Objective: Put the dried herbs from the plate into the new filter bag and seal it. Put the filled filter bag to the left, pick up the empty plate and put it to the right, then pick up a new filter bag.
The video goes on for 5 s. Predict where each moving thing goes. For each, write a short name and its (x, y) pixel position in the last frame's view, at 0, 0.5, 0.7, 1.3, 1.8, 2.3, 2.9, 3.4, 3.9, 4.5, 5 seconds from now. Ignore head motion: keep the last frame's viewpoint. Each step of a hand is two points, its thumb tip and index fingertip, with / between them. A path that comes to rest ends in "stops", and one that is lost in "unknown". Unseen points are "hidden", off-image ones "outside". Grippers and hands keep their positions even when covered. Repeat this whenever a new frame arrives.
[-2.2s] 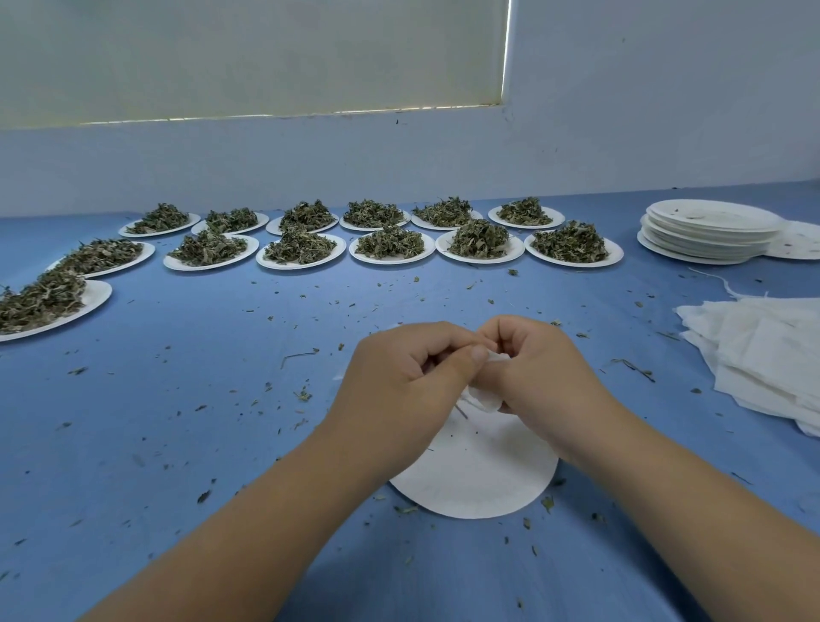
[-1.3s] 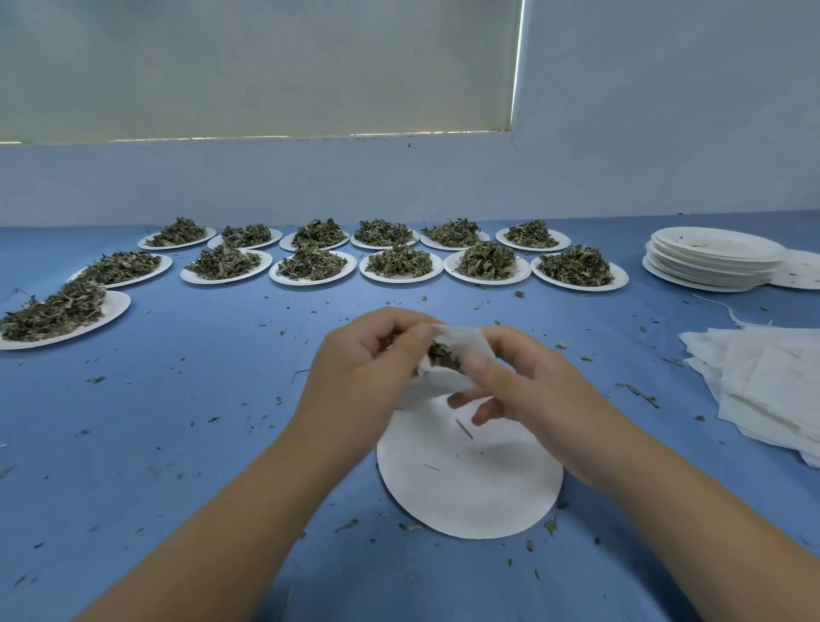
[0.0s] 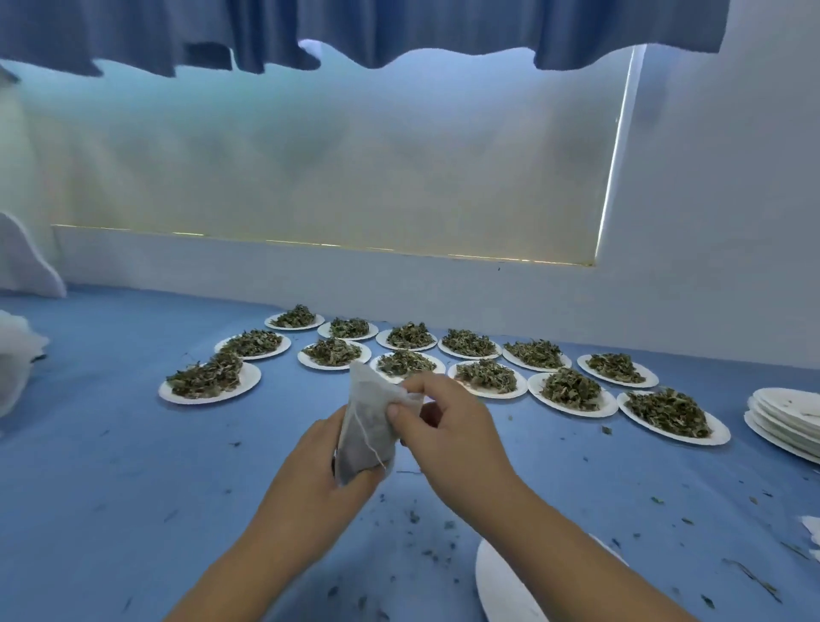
filled white filter bag: (369, 426) outside outside outside outside hidden hidden hidden hidden hidden hidden
empty white paper plate: (525, 590) (525, 590) (525, 590) (525, 590) (525, 590) (525, 590) (525, 590) (557, 608) (692, 461) outside outside
left hand: (391, 459)/(388, 422) (12, 473)/(19, 455) outside outside outside (404, 501)/(409, 514) (459, 503)/(468, 505) (465, 503)/(468, 498) (539, 459)/(538, 451) (603, 488)/(605, 492) (599, 488)/(604, 495)
right hand: (391, 405)/(387, 398) (46, 451)/(65, 421) (98, 454)/(103, 446) (111, 448)/(87, 461) (101, 473)/(83, 484) (430, 469)/(413, 478) (619, 535)/(661, 560) (627, 571)/(655, 582) (762, 485)/(764, 491) outside outside

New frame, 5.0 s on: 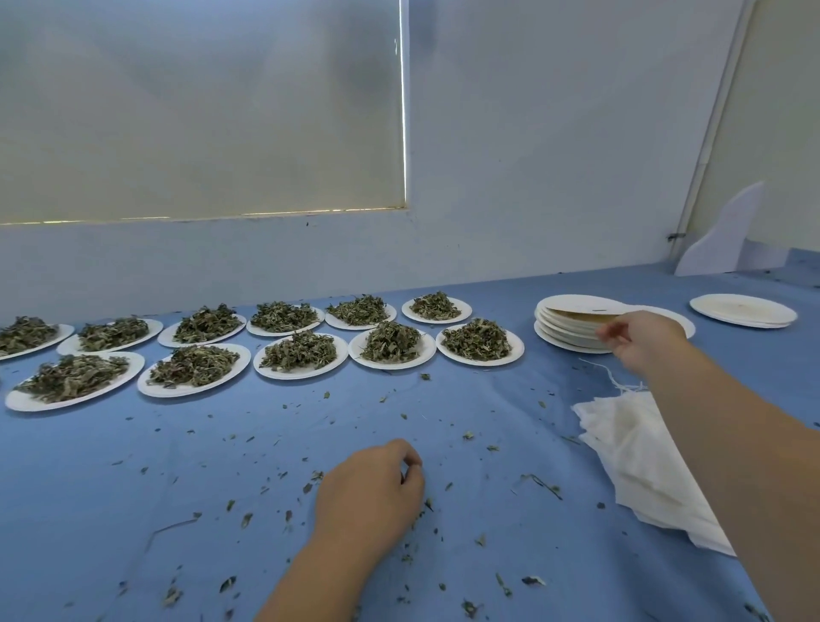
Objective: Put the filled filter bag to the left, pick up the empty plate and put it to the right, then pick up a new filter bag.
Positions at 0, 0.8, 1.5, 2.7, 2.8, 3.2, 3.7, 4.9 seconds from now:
white drawstring filter bag: hidden hidden hidden (726, 475) (695, 481) (632, 439) (331, 490) outside
left hand: (414, 452)/(422, 456) (410, 455)/(420, 463) (412, 461)/(424, 469) (413, 471)/(427, 476) (413, 471)/(426, 474) (415, 471)/(428, 470) (172, 483)/(195, 481) outside
right hand: (610, 328)/(614, 319) (605, 315)/(609, 314) (613, 430)/(635, 438) (686, 448)/(686, 464) (673, 453)/(694, 461) (606, 414)/(632, 419) (333, 402)/(310, 380) (27, 564)/(5, 572)

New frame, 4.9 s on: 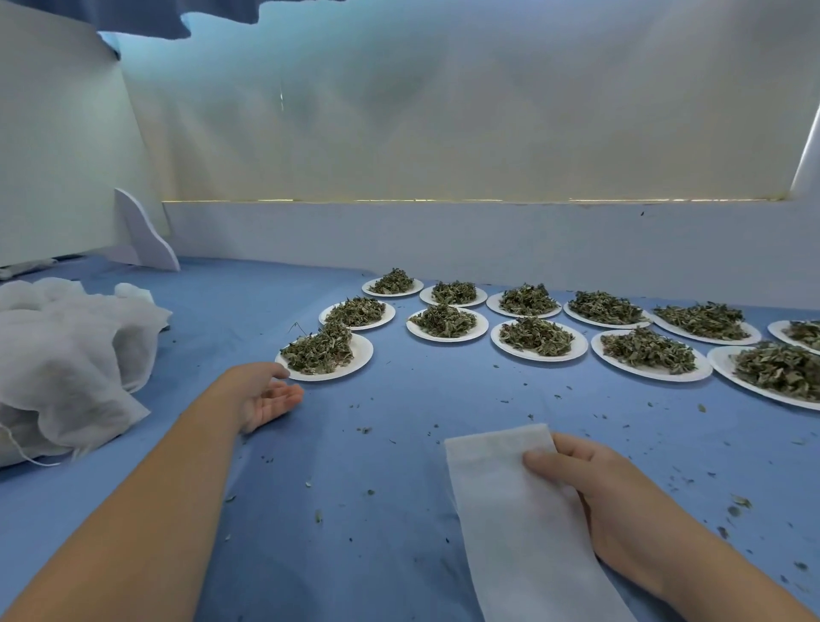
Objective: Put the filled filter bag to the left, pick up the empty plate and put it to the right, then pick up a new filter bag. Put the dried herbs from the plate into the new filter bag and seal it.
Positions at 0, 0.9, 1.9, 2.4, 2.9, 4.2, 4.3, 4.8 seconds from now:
white drawstring filter bag: (523, 532) (522, 516) outside outside outside (745, 435) (747, 452) (750, 442)
paper plate of dried herbs: (324, 355) (316, 357) (598, 472) outside outside outside stops
left hand: (289, 382)/(287, 389) (284, 382)/(282, 379) (519, 489)/(526, 496) (730, 614)/(722, 620) outside (655, 413)/(641, 382) (664, 413)/(655, 383) (716, 444)/(707, 450)
right hand: (526, 463)/(502, 460) (527, 461)/(501, 453) outside outside outside (767, 414)/(765, 419) (762, 432)/(758, 432) (757, 436)/(752, 438)

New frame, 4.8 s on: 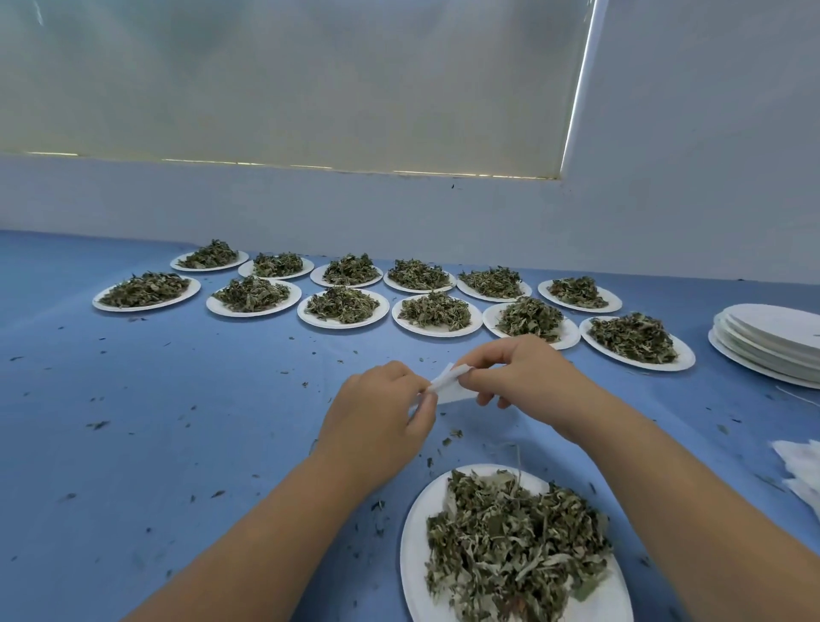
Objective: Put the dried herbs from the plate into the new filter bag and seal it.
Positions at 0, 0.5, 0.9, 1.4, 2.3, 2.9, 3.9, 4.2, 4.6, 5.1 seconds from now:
white drawstring filter bag: (447, 383) (433, 379) (434, 384) (436, 388) (448, 385) (457, 385) (447, 396) (449, 399) (450, 402) (466, 402)
pinch of dried herbs: hidden hidden hidden hidden hidden hidden (586, 543) (592, 545) (598, 536) (594, 508)
left hand: (430, 389)/(429, 395) (423, 385)/(402, 411) (443, 402)/(418, 418) (410, 375)/(417, 390) (418, 371)/(426, 374) (419, 379)/(438, 382) (413, 398)/(431, 397) (415, 401)/(433, 399) (416, 400)/(435, 399) (433, 398)/(445, 393)
right hand: (457, 377)/(450, 379) (429, 375)/(443, 328) (438, 375)/(430, 331) (459, 389)/(430, 354) (469, 384)/(448, 354) (498, 394)/(489, 360) (573, 574)/(518, 495) (566, 569)/(519, 516) (574, 549)/(545, 525) (577, 516)/(563, 496)

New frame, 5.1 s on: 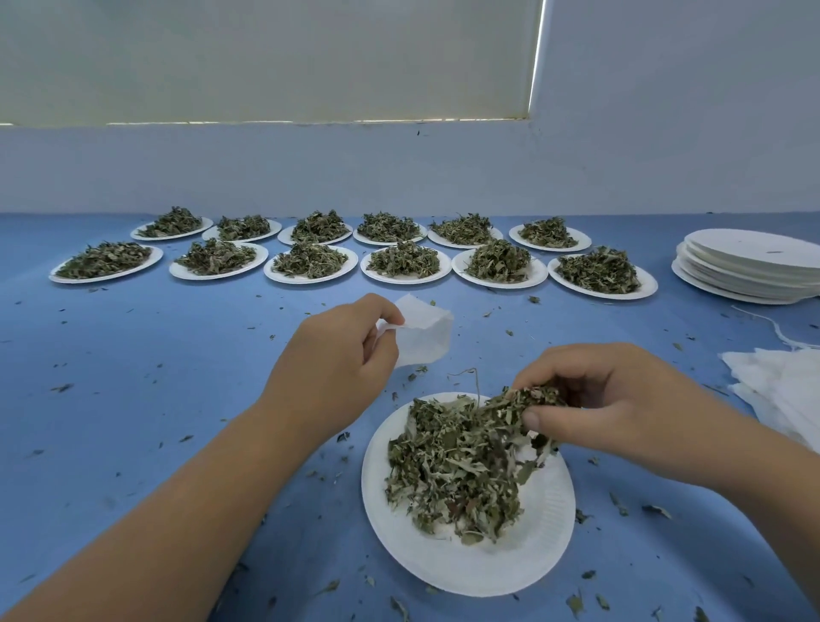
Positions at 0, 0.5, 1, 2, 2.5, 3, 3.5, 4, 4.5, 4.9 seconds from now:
white drawstring filter bag: (420, 331) (435, 350) (426, 361) (428, 359) (432, 364) (418, 345) (435, 360) (433, 364) (427, 347) (430, 367)
pinch of dried herbs: (534, 410) (484, 364) (447, 362) (451, 372) (446, 370) (433, 346) (452, 362) (445, 361) (423, 349) hidden
left hand: (387, 330)/(399, 324) (409, 334)/(421, 326) (419, 337)/(428, 341) (422, 345)/(437, 355) (420, 339)/(435, 351) (392, 312)/(403, 328) (420, 341)/(438, 350) (420, 341)/(435, 350) (399, 321)/(413, 335) (421, 334)/(439, 341)
right hand: (519, 418)/(505, 402) (477, 356)/(473, 363) (429, 355)/(442, 365) (428, 357)/(418, 361) (439, 352)/(420, 362) (399, 408)/(445, 317) (439, 368)/(434, 348) (430, 371)/(430, 359) (434, 363)/(425, 340) (394, 397)/(409, 396)

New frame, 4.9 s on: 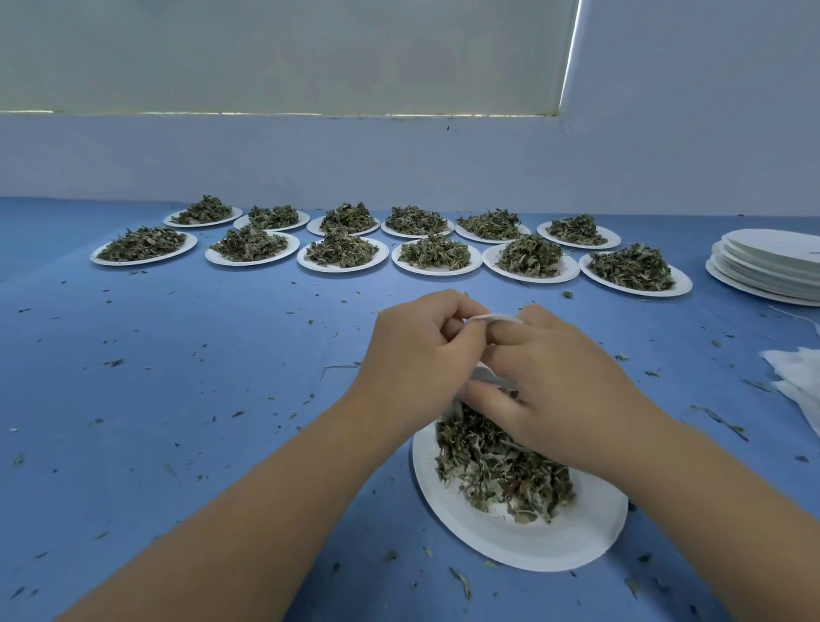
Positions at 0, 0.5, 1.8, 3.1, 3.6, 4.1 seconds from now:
pinch of dried herbs: hidden hidden (460, 346) (469, 357) stops
pinch of dried herbs: hidden hidden (545, 486) (515, 488) (562, 434) (539, 367)
left hand: (474, 319)/(493, 325) (464, 318)/(484, 326) (442, 314)/(459, 320) (458, 329)/(472, 335) (453, 327)/(465, 331) (465, 321)/(474, 325)
right hand: (453, 377)/(459, 380) (455, 383)/(435, 356) (531, 502)/(483, 457) (518, 467)/(485, 469) (541, 446)/(524, 435) (534, 371)/(531, 364)

